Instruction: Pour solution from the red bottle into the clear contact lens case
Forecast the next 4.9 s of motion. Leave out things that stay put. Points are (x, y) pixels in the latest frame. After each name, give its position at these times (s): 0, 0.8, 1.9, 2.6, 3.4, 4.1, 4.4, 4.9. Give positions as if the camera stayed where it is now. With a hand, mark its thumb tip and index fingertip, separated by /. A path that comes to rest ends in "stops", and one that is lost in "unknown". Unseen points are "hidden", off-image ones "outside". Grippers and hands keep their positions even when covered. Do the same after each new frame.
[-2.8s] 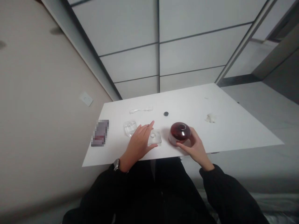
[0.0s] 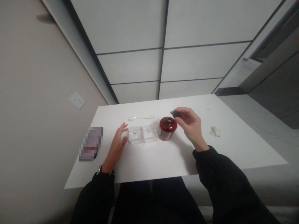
black bottle cap: (176, 114) (170, 121) (170, 122) (170, 122) (170, 121) (168, 119) (167, 120) (168, 122)
white pump top with tube: (133, 118) (132, 119) (126, 130) (136, 126) hidden hidden (135, 132) (135, 130)
white pump top with tube: (150, 116) (150, 116) (150, 116) (151, 115) (144, 117) (150, 127) stops
left hand: (126, 137)/(125, 123) (130, 120)/(128, 113) (121, 127)/(128, 127) (150, 117)/(156, 112) (149, 123)/(146, 118) (148, 136)/(153, 114) (140, 141)/(129, 118) (140, 138)/(135, 123)
right hand: (175, 118)/(176, 112) (166, 125)/(167, 115) (167, 125)/(167, 118) (167, 125)/(167, 118) (167, 125)/(168, 118) (165, 131)/(165, 115) (163, 138)/(165, 113) (169, 140)/(163, 117)

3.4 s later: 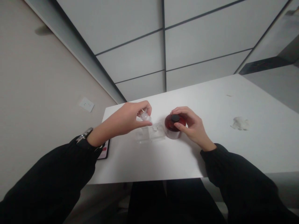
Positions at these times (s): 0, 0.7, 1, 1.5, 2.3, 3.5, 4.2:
red bottle: (174, 126) (174, 125) (173, 125) (169, 129) (170, 130) (170, 127) (142, 142)
white pump top with tube: hidden hidden (138, 133) (138, 131) (128, 126) (135, 120) (134, 119)
white pump top with tube: (145, 116) (155, 126) (156, 128) (156, 128) (156, 128) (156, 128) (154, 126)
left hand: (151, 124)/(147, 118) (153, 135)/(156, 112) (146, 140)/(132, 117) (145, 138)/(139, 122) (133, 128)/(127, 113) (139, 121)/(138, 116) (140, 119)/(138, 114)
right hand: (172, 123)/(172, 115) (170, 131)/(169, 111) (169, 137)/(170, 109) (176, 140)/(169, 113) (185, 126)/(170, 112) (185, 116)/(171, 112) (155, 130)/(154, 128)

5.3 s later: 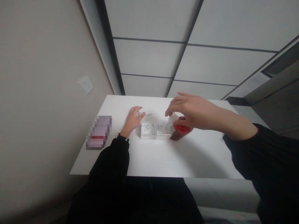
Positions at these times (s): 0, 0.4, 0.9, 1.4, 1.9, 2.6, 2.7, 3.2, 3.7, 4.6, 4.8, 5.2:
red bottle: (181, 129) (181, 129) (181, 129) (197, 123) (198, 127) (200, 131) (201, 131) (202, 132) (202, 132) (204, 128) (205, 129) (211, 147)
black bottle cap: hidden (187, 121) (187, 121) (185, 120) (183, 121) (193, 122) (191, 121) (189, 121) hidden hidden hidden (175, 125)
white pump top with tube: (172, 119) (184, 107) (169, 113) stops
left hand: (144, 113)/(143, 109) (142, 112)/(142, 108) (138, 109)/(140, 107) (161, 132)/(159, 115) (157, 138)/(162, 120) (192, 122)/(201, 121) (193, 121)/(199, 123) (187, 124)/(190, 121) (199, 117)/(180, 119) (174, 122)/(175, 124) (177, 120)/(181, 121) (153, 140)/(148, 118)
right hand: (174, 120)/(167, 118) (183, 110)/(181, 104) (168, 115)/(167, 110) (181, 137)/(184, 115) (178, 136)/(181, 116) (178, 137)/(178, 118) (178, 136)/(178, 118) (178, 138)/(178, 119) (178, 137)/(178, 120) (181, 138)/(181, 118) (181, 138)/(181, 118) (187, 156)/(191, 136)

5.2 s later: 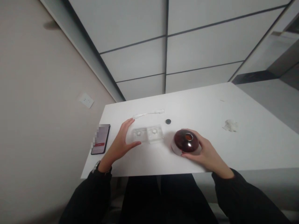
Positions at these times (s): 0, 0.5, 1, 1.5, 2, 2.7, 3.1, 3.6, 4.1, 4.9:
red bottle: (185, 142) (165, 153) (161, 152) stops
clear square bottle: (140, 135) (140, 140) (137, 152) (136, 152) (136, 152) (137, 151) stops
left hand: (142, 142)/(136, 121) (142, 148)/(136, 133) (137, 164)/(133, 138) (138, 163)/(136, 136) (139, 164)/(141, 134) (141, 162)/(144, 132) (140, 161)/(144, 132) (141, 161)/(144, 132) stops
right hand: (179, 152)/(181, 131) (157, 165)/(162, 141) (157, 167)/(159, 139) (158, 168)/(163, 142) stops

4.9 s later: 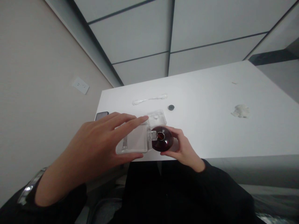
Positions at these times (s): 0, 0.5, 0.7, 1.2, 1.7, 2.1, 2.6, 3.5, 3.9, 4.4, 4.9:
clear square bottle: (136, 138) (137, 137) (137, 138) (137, 138) (138, 137) (137, 137) (138, 137) (139, 136) (140, 136) (141, 136) (142, 135)
left hand: (143, 149)/(144, 119) (144, 150)/(143, 121) (144, 150)/(144, 120) (144, 147)/(146, 120) (142, 145)/(147, 119) (141, 144)/(148, 119) (142, 144)/(149, 118) (145, 146)/(148, 120) (144, 146)/(148, 121) (144, 144)/(150, 120) (143, 141)/(152, 122)

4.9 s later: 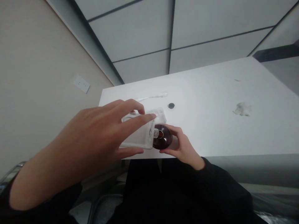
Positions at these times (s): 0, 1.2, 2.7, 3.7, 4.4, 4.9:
red bottle: (163, 136) (164, 137) (169, 137) stops
clear square bottle: (140, 133) (146, 133) (161, 136) (163, 135) (168, 135) (173, 140)
left hand: (141, 139)/(150, 119) (141, 136)/(156, 120) (153, 134)/(167, 123) (162, 140)/(164, 126) (165, 135)/(165, 126) (173, 137)/(168, 129)

